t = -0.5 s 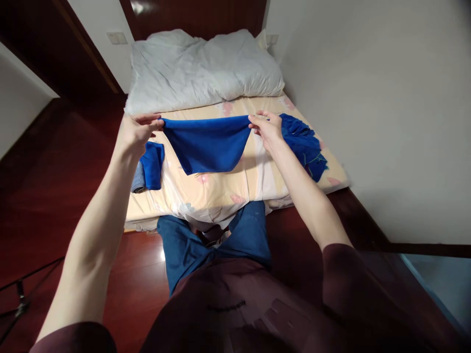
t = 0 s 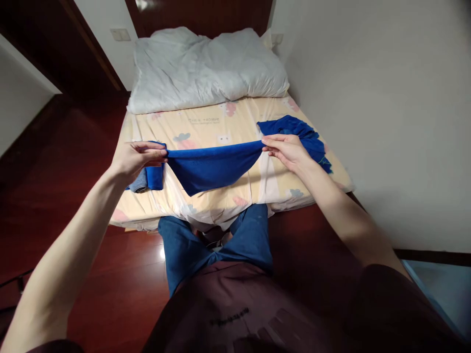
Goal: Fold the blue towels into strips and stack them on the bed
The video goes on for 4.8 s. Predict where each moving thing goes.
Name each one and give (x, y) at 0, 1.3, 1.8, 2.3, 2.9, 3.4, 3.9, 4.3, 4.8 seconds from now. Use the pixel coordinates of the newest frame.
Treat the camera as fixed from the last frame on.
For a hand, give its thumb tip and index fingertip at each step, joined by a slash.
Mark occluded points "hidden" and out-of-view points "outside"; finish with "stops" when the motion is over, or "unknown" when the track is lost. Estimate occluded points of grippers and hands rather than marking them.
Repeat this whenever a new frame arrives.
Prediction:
small blue square towel: (212, 168) (211, 179) (212, 184) (212, 185) (212, 185) (213, 185) (212, 186) (212, 181) (213, 175)
left hand: (168, 152)/(163, 149) (188, 205)/(185, 205) (188, 212)/(186, 213) (190, 212)/(188, 212) (191, 171)/(187, 176) (191, 161)/(189, 160) (191, 164)/(191, 163) (190, 157)/(187, 155) (199, 153)/(196, 154)
right hand: (259, 140)/(264, 139) (237, 200)/(239, 199) (242, 204)/(242, 204) (241, 204)/(241, 202) (228, 167)/(232, 168) (227, 158)/(229, 159) (228, 160)/(229, 159) unknown

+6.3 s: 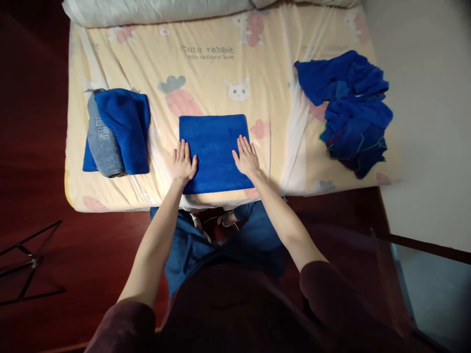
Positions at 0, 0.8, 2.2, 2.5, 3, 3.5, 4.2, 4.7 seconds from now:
small blue square towel: (215, 153) (216, 155) (215, 158) (215, 156) (218, 165) (218, 162) stops
left hand: (197, 156)/(189, 142) (205, 184)/(196, 168) (184, 188)/(190, 182) (186, 185)/(190, 181) (186, 192)/(191, 190) (181, 187)/(183, 185) (189, 188)/(183, 177) (188, 186)/(183, 181)
right hand: (234, 151)/(237, 137) (232, 177)/(237, 161) (256, 186)/(245, 176) (255, 183)/(246, 176) (254, 185)/(248, 183) (256, 180)/(254, 180) stops

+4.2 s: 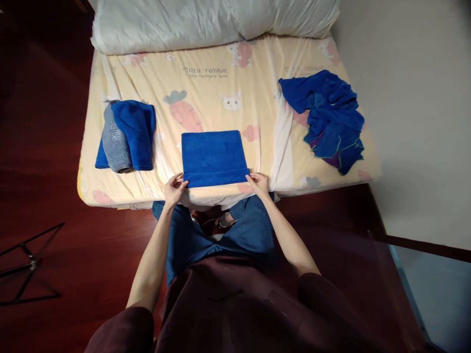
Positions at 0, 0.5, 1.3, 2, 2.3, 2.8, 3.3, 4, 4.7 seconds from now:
left hand: (188, 181)/(183, 174) (187, 180)/(183, 176) (196, 190)/(199, 176) (188, 190)/(197, 179) (187, 190)/(193, 179) (186, 182)/(187, 180) (185, 180)/(183, 185) (187, 185)/(181, 176) (190, 185)/(196, 174)
right hand: (246, 176)/(247, 176) (247, 175)/(248, 175) (241, 184)/(235, 173) (248, 182)/(237, 176) (250, 184)/(240, 175) (250, 180)/(244, 175) (248, 174)/(250, 182) (252, 175)/(254, 169) (248, 179)/(237, 170)

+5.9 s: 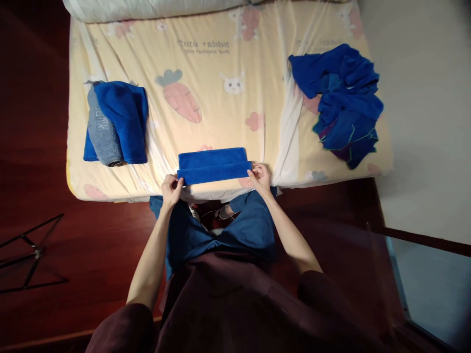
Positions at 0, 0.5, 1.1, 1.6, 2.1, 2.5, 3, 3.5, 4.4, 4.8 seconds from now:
left hand: (182, 178)/(179, 184) (189, 185)/(184, 173) (185, 183)/(194, 170) (185, 187)/(185, 178) (180, 181)/(175, 175) (181, 181)/(176, 176) (209, 183)/(206, 167) (192, 187)/(185, 170) (193, 181)/(196, 170) (190, 180)/(197, 160)
right hand: (249, 171)/(252, 165) (246, 178)/(248, 164) (247, 174)/(237, 165) (248, 179)/(243, 169) (249, 172)/(251, 165) (248, 172)/(251, 165) (220, 181)/(218, 165) (236, 178)/(237, 163) (236, 166)/(241, 168) (211, 148)/(217, 142)

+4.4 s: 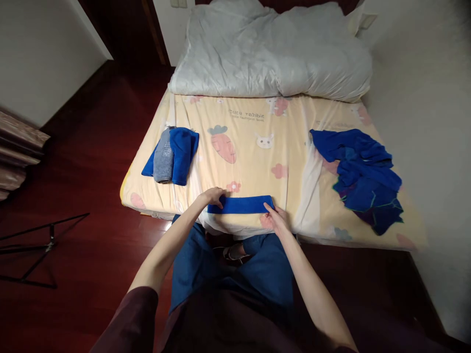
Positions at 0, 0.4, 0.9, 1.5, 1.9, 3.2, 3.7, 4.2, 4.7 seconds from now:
small blue square towel: (241, 205) (238, 193) (206, 154) (202, 159) (204, 158) (200, 150) stops
left hand: (220, 208)/(225, 199) (220, 207)/(228, 191) (201, 176)/(198, 171) (196, 179)/(193, 173) (197, 179)/(195, 172) (209, 180)/(218, 178) (224, 192)/(231, 188) (262, 203)/(259, 202) (259, 205)/(258, 203)
right hand: (263, 203)/(266, 206) (252, 184)/(255, 180) (195, 144)/(201, 130) (187, 149)/(191, 137) (191, 147)/(195, 136) (267, 240)/(266, 237) (291, 237)/(286, 235) (386, 189)/(385, 183) (379, 162)/(381, 159)

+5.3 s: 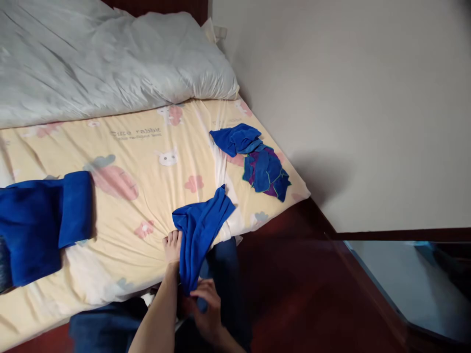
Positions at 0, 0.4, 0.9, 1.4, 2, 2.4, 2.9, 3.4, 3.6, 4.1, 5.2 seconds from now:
blue towel with white label: (199, 227) (204, 227) (153, 330) (147, 344) (139, 350) outside (169, 339) outside outside outside outside
left hand: (181, 238)/(184, 236) (182, 270)/(185, 270) outside outside outside outside outside outside outside outside unknown
right hand: (189, 297)/(187, 295) (221, 276)/(210, 282) outside outside outside outside outside outside outside outside outside

